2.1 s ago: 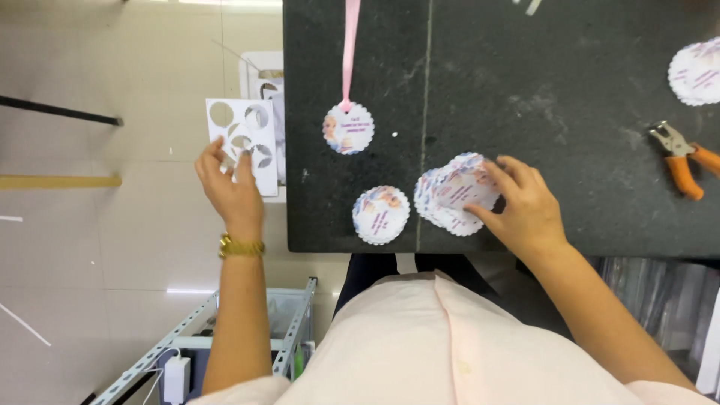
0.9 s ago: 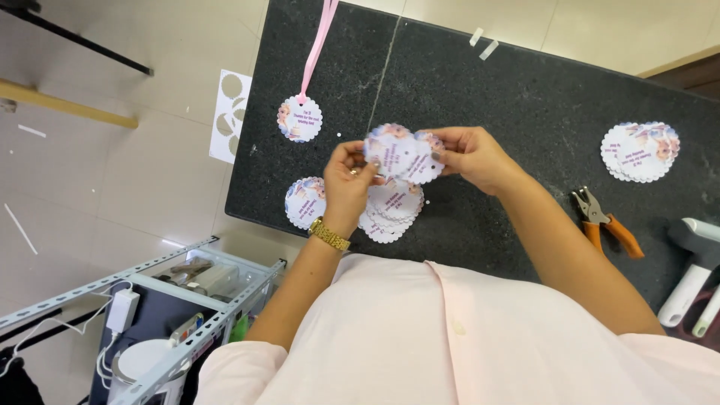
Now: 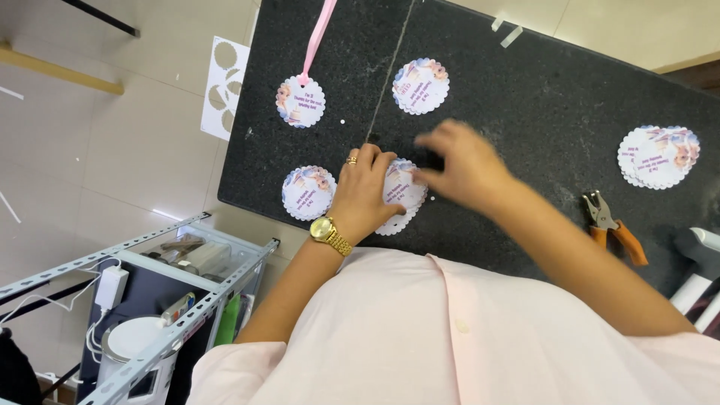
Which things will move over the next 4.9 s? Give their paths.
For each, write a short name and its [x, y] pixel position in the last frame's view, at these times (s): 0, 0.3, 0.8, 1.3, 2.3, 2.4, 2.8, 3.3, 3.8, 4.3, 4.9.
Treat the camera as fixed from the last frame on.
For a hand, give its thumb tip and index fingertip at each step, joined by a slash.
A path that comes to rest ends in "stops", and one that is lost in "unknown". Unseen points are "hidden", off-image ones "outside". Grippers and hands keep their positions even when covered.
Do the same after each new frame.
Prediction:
scalloped round paper tag: hidden [400, 185] [427, 145] [427, 91] [427, 91] [427, 91] hidden hidden hidden hidden hidden
scalloped round paper tag: hidden hidden hidden [393, 182] [392, 185] [400, 173] [419, 97] hidden hidden hidden hidden
scalloped round paper tag: hidden hidden hidden hidden hidden hidden [393, 167] [411, 128] hidden hidden hidden
scalloped round paper tag: hidden hidden hidden hidden hidden hidden hidden [390, 152] [400, 125] [422, 98] hidden
left hand: [398, 212]/[394, 158] [398, 208]/[392, 159] [398, 209]/[389, 161] [399, 200]/[388, 158] [400, 202]/[385, 168] [396, 202]/[382, 170] [378, 169]/[371, 153] [378, 154]/[368, 134] [384, 155]/[367, 120] [387, 208]/[386, 162] [387, 207]/[385, 159]
right hand: [419, 175]/[418, 141] [408, 204]/[412, 166] [448, 140]/[446, 125] [406, 185]/[405, 158] [417, 179]/[415, 174] [423, 165]/[420, 158] [437, 96]/[449, 80] [430, 122]/[430, 117] [423, 118]/[415, 91] [402, 188]/[395, 157] [417, 141]/[427, 112]

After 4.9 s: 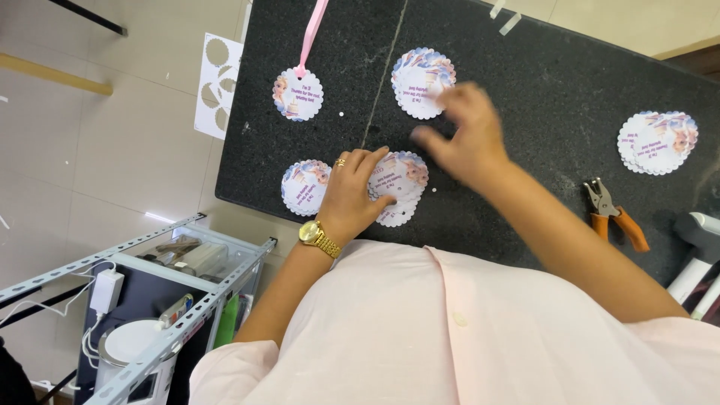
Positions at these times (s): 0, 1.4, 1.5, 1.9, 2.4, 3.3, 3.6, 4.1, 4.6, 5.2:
scalloped tag with pink ribbon: [297, 94] [300, 92] [301, 91] [313, 41] [332, 24] stops
stack of scalloped tags: [423, 83] [419, 88] [417, 84] [343, 39] [362, 37] stops
scalloped round paper tag: hidden hidden hidden hidden [396, 184] [430, 112] stops
left hand: [389, 199]/[387, 151] [312, 61]/[292, 48] [306, 60]/[304, 66] outside [364, 71]/[353, 49] [382, 192]/[385, 153] [363, 136]/[329, 99] [250, 75]/[182, 62] [176, 103]/[183, 85] [382, 211]/[382, 157]
right hand: [418, 131]/[428, 101] [403, 138]/[403, 65] [397, 123]/[396, 65] [331, 64]/[326, 7] [405, 191]/[398, 136] [399, 193]/[397, 156] [431, 194]/[441, 155] [318, 118]/[291, 48] unknown

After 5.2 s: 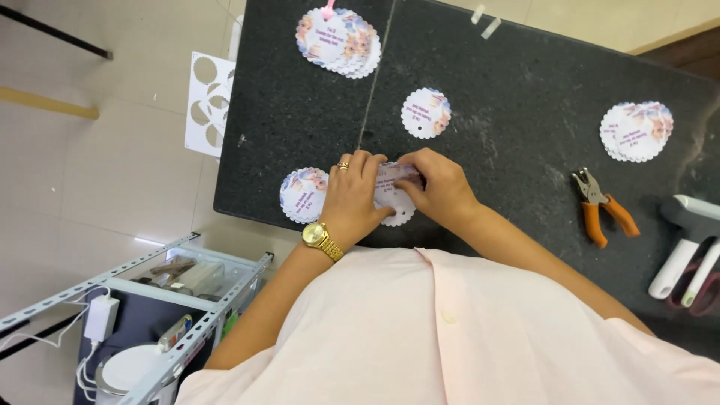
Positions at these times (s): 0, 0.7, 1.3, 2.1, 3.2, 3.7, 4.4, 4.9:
scalloped round paper tag: [395, 187] [410, 175] [439, 109] hidden hidden hidden hidden hidden
scalloped round paper tag: hidden hidden [394, 166] [394, 180] [431, 111] hidden hidden hidden
scalloped round paper tag: hidden hidden hidden hidden hidden [388, 184] [405, 151] [435, 111]
left hand: [386, 213]/[383, 160] [394, 194]/[392, 150] [380, 185]/[376, 151] [384, 193]/[381, 152] [392, 209]/[387, 165] [381, 177]/[385, 176] [387, 173]/[379, 149] [371, 206]/[369, 156]
right hand: [398, 182]/[400, 162] [409, 176]/[409, 141] [446, 104]/[456, 81] [414, 173]/[417, 159] [403, 196]/[400, 160] [403, 193]/[396, 171] [418, 138]/[408, 117] [387, 195]/[390, 160]

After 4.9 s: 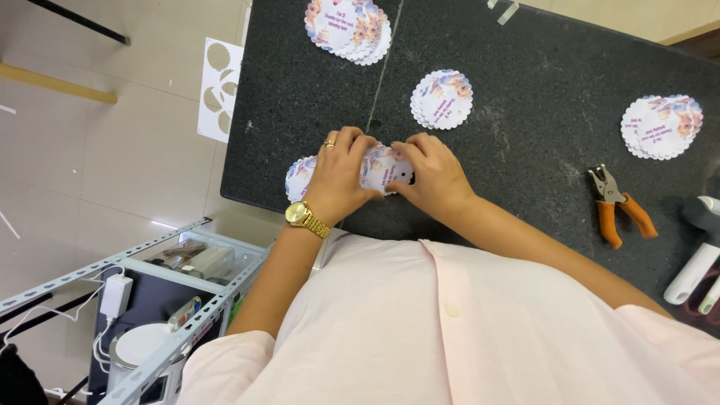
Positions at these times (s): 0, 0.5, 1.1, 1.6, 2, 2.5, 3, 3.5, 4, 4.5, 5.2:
stack of scalloped tags: [441, 99] [441, 99] [441, 99] [441, 99] [441, 99] [441, 99] [441, 99] [447, 127] [437, 48] [429, 53] [429, 53]
scalloped round paper tag: hidden hidden [381, 168] [440, 101] [444, 100] hidden hidden hidden hidden hidden hidden
scalloped round paper tag: hidden hidden hidden [379, 166] [389, 163] [429, 118] [444, 92] hidden hidden hidden hidden
scalloped round paper tag: hidden hidden hidden hidden hidden [425, 154] [424, 151] [448, 187] [538, 78] [470, 26] [428, 51]
left hand: [374, 196]/[374, 144] [378, 194]/[376, 146] [381, 191]/[375, 147] [379, 186]/[373, 142] [390, 177]/[380, 140] [383, 169]/[379, 149] [388, 187]/[381, 142] [437, 154]/[456, 124] [420, 70]/[436, 37] [369, 198]/[361, 136] [388, 201]/[379, 155]
right hand: [392, 185]/[396, 149] [420, 140]/[428, 107] [394, 170]/[395, 154] [448, 108]/[457, 91] [393, 175]/[402, 144] [446, 110]/[447, 93] [418, 193]/[411, 147] [445, 211]/[431, 193] [522, 105]/[551, 23] [487, 8]/outside [406, 172]/[403, 160]

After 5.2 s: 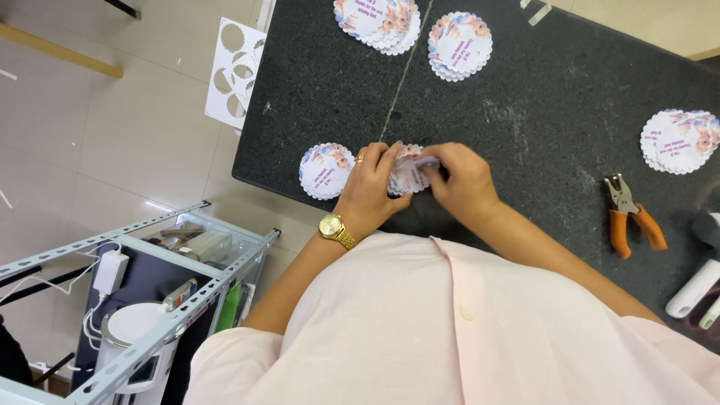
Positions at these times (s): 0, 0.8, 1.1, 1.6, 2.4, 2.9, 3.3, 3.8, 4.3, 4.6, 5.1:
stack of scalloped tags: [327, 171] [327, 171] [327, 171] [327, 171] [327, 171] [339, 173] [356, 170] [361, 170] [366, 170] [373, 169] [372, 169]
scalloped round paper tag: [409, 172] [452, 102] [452, 102] hidden hidden hidden hidden hidden hidden hidden hidden
scalloped round paper tag: hidden [440, 138] [450, 119] hidden hidden hidden hidden hidden hidden hidden hidden
scalloped round paper tag: hidden hidden hidden [400, 178] [397, 212] [442, 130] [447, 128] [447, 128] hidden hidden hidden
scalloped round paper tag: hidden hidden hidden hidden hidden hidden [369, 174] [378, 174] [406, 148] [440, 128] hidden
left hand: [404, 192]/[400, 145] [402, 195]/[393, 155] [403, 196]/[397, 159] [404, 196]/[401, 160] [392, 238]/[400, 231] [345, 203]/[320, 157] [373, 199]/[352, 157] [383, 199]/[365, 155] stops
right hand: [425, 165]/[424, 152] [456, 128]/[457, 120] [425, 159]/[435, 145] [429, 150]/[438, 132] [409, 201]/[400, 178] [419, 149]/[420, 125] [375, 187]/[378, 155] [387, 175]/[389, 160] [428, 143]/[428, 134] [417, 155]/[419, 132] [437, 133]/[440, 123]

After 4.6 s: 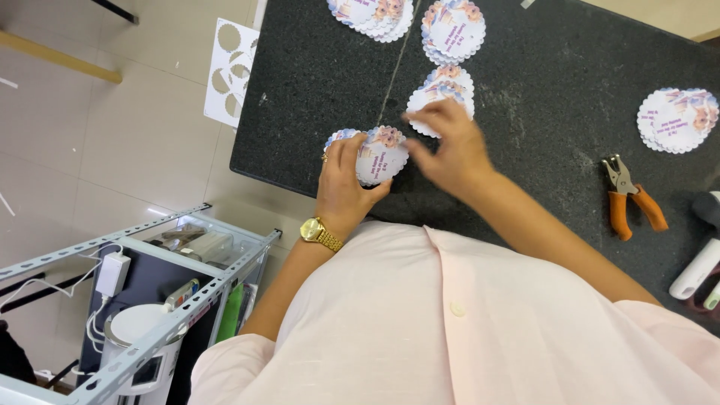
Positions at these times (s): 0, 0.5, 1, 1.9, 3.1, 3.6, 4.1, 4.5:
stack of scalloped tags: [369, 155] [368, 156] [360, 155] [368, 156] [367, 155] [366, 156] [360, 158] [351, 158]
scalloped round paper tag: hidden [417, 123] [431, 109] hidden hidden hidden hidden hidden
scalloped round paper tag: hidden hidden hidden [396, 137] [431, 109] hidden hidden hidden
left hand: [383, 182]/[364, 136] [383, 182]/[361, 139] [390, 181]/[366, 133] [388, 177]/[372, 152] [345, 161]/[350, 164] [358, 169]/[360, 159] [352, 166]/[333, 127] [334, 162]/[314, 125]
right hand: [411, 139]/[413, 116] [431, 118]/[433, 107] [409, 135]/[407, 132] [415, 132]/[411, 111] [437, 107]/[451, 73] [437, 102]/[445, 87] [438, 108]/[437, 94] [412, 131]/[439, 88]

